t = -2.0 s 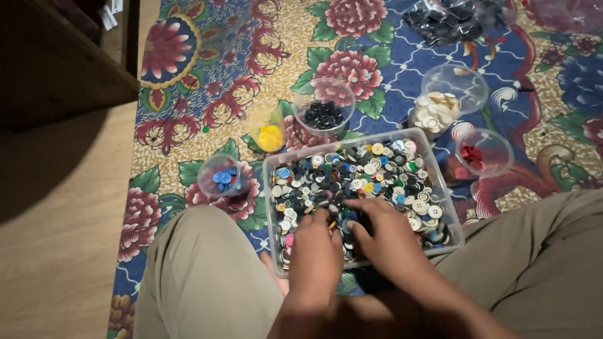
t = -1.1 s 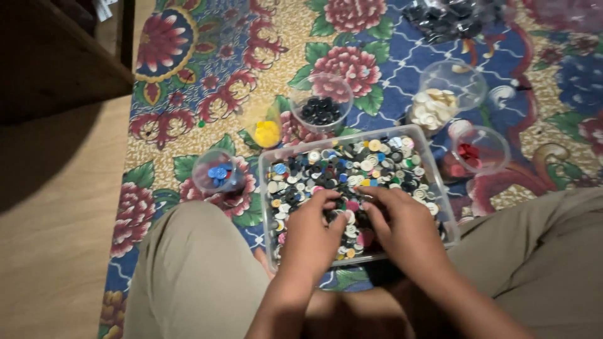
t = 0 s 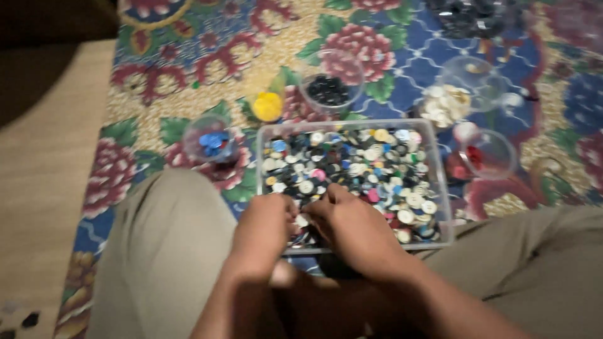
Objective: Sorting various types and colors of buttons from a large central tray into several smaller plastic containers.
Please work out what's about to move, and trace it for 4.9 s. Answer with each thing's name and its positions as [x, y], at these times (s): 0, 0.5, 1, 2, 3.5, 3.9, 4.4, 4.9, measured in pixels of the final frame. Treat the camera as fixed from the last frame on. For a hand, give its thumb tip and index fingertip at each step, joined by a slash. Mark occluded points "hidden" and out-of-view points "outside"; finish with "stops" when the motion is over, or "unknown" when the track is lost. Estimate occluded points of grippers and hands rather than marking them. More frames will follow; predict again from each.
white button: [301, 220] [327, 216] [354, 211] [485, 109] hidden hidden hidden hidden
left hand: [288, 233]/[295, 222] [294, 224]/[291, 225] [354, 222]/[353, 214] [359, 216]/[356, 200] [344, 217]/[334, 208] [343, 204]/[337, 171] [323, 213]/[322, 200] [341, 207]/[340, 170]
right hand: [320, 226]/[312, 221] [315, 222]/[318, 216] [358, 204]/[352, 201] [509, 116]/[493, 106] [387, 186]/[385, 160] [352, 210]/[340, 198] [407, 186]/[402, 169] [365, 199]/[344, 194]

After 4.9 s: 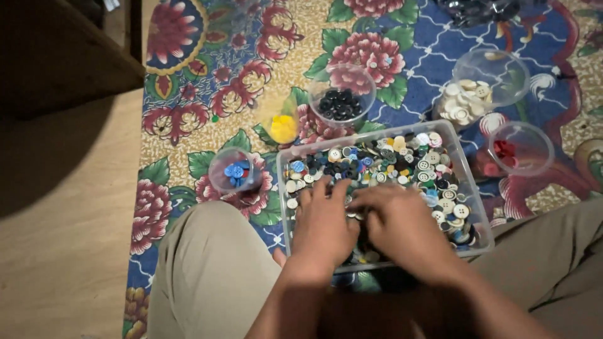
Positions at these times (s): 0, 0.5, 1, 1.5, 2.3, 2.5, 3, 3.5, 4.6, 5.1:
yellow button: hidden hidden hidden hidden [399, 166] [388, 166] [403, 162] [408, 152] [423, 199] [387, 213]
left hand: [350, 224]/[346, 185] [350, 209]/[343, 183] [341, 216]/[343, 184] [348, 212]/[346, 183] [358, 203]/[359, 181] [352, 192]/[354, 171] [365, 158]/[366, 147] [363, 145]/[369, 153] [371, 195]/[365, 194] [347, 206]/[349, 198]
right hand: [375, 212]/[352, 209] [366, 184]/[360, 164] [404, 170]/[401, 158] [406, 178]/[403, 176] [390, 177]/[392, 165] [395, 174]/[397, 165] [410, 162]/[401, 154] [391, 156]/[396, 147] [429, 189]/[411, 179] [400, 206]/[381, 193]

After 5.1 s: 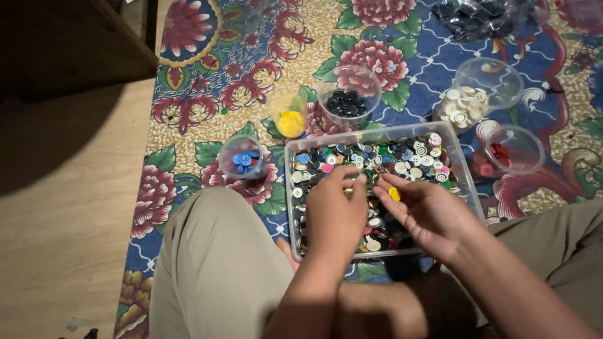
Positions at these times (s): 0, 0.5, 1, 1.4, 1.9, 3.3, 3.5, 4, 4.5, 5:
yellow button: [394, 194] [331, 165] hidden hidden hidden hidden hidden hidden hidden hidden
left hand: [361, 181]/[362, 177] [345, 218]/[341, 211] [344, 213]/[337, 192] [343, 215]/[340, 198] [360, 207]/[355, 203] [334, 228]/[333, 214] [346, 230]/[339, 219] [351, 237]/[351, 237] [356, 243]/[354, 228] [351, 229]/[351, 216]
right hand: [406, 186]/[389, 178] [337, 156]/[331, 147] [302, 107]/[303, 97] [344, 133]/[342, 125] [405, 215]/[376, 193] [374, 240]/[361, 225] [379, 228]/[368, 212] [386, 240]/[379, 229] [389, 220]/[370, 209] [388, 225]/[376, 215]

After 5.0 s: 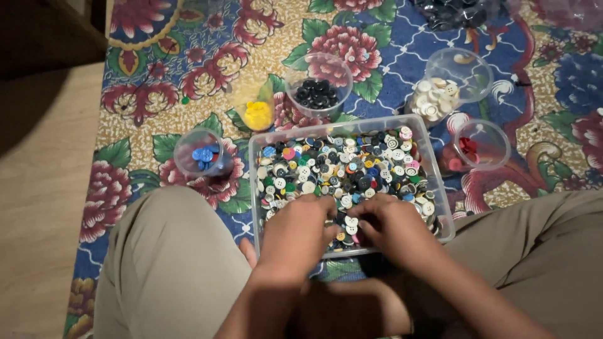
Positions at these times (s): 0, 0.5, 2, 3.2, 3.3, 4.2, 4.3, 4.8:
dark button with pale rim: hidden hidden [359, 219] [436, 111] stops
left hand: [328, 233]/[328, 219] [292, 217]/[292, 215] [346, 229]/[347, 230] [345, 222]/[342, 203] [340, 228]/[341, 205] [347, 231]/[350, 206] [365, 234]/[368, 217] [357, 213]/[367, 201]
right hand: [366, 227]/[354, 216] [381, 214]/[367, 206] [370, 221]/[357, 220] [423, 185]/[405, 155] [385, 206]/[380, 173] [379, 207]/[368, 180] [373, 208]/[356, 175] [422, 216]/[390, 207]

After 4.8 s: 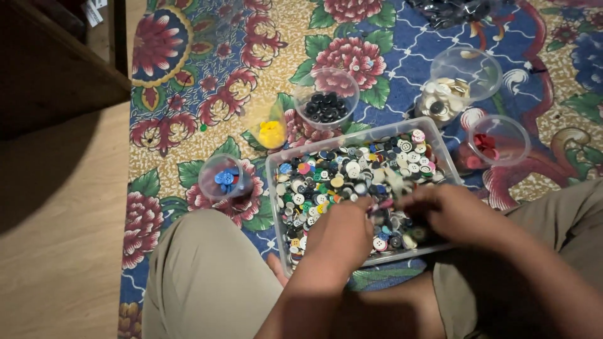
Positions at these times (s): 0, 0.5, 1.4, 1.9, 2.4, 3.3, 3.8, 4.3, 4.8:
small bunch of cream buttons: hidden hidden [407, 192] [419, 191] [395, 196] [392, 197] [426, 148] hidden hidden
left hand: [362, 221]/[372, 207] [378, 244]/[378, 229] [347, 197]/[353, 177] [347, 174]/[350, 160] [344, 198]/[341, 191] [372, 188]/[378, 179] [368, 214]/[366, 200] [372, 213]/[370, 198] [355, 234]/[359, 217]
right hand: [432, 218]/[398, 210] [415, 242]/[413, 237] [405, 198]/[399, 190] [411, 195]/[406, 196] [389, 206]/[388, 195] [409, 185]/[387, 184] [443, 139]/[431, 133] [488, 84]/[471, 76] [379, 215]/[380, 178]

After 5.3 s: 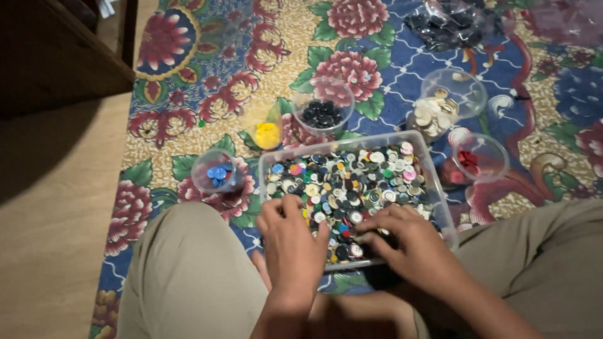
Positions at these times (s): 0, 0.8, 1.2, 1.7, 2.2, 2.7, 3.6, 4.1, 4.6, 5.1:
left hand: [321, 228]/[302, 207] [315, 207]/[301, 178] [289, 235]/[296, 216] [311, 245]/[311, 237] [325, 255]/[323, 239] [326, 256]/[321, 247] [295, 219]/[303, 213] [316, 228]/[314, 225] [323, 226]/[320, 223] [333, 222]/[338, 208]
right hand: [369, 242]/[359, 231] [373, 251]/[365, 242] [374, 246]/[367, 234] [347, 262]/[343, 247] [359, 254]/[350, 240] [355, 256]/[351, 238] [342, 266]/[337, 256] [351, 230]/[341, 220] [358, 225]/[341, 213] [353, 211]/[334, 207]

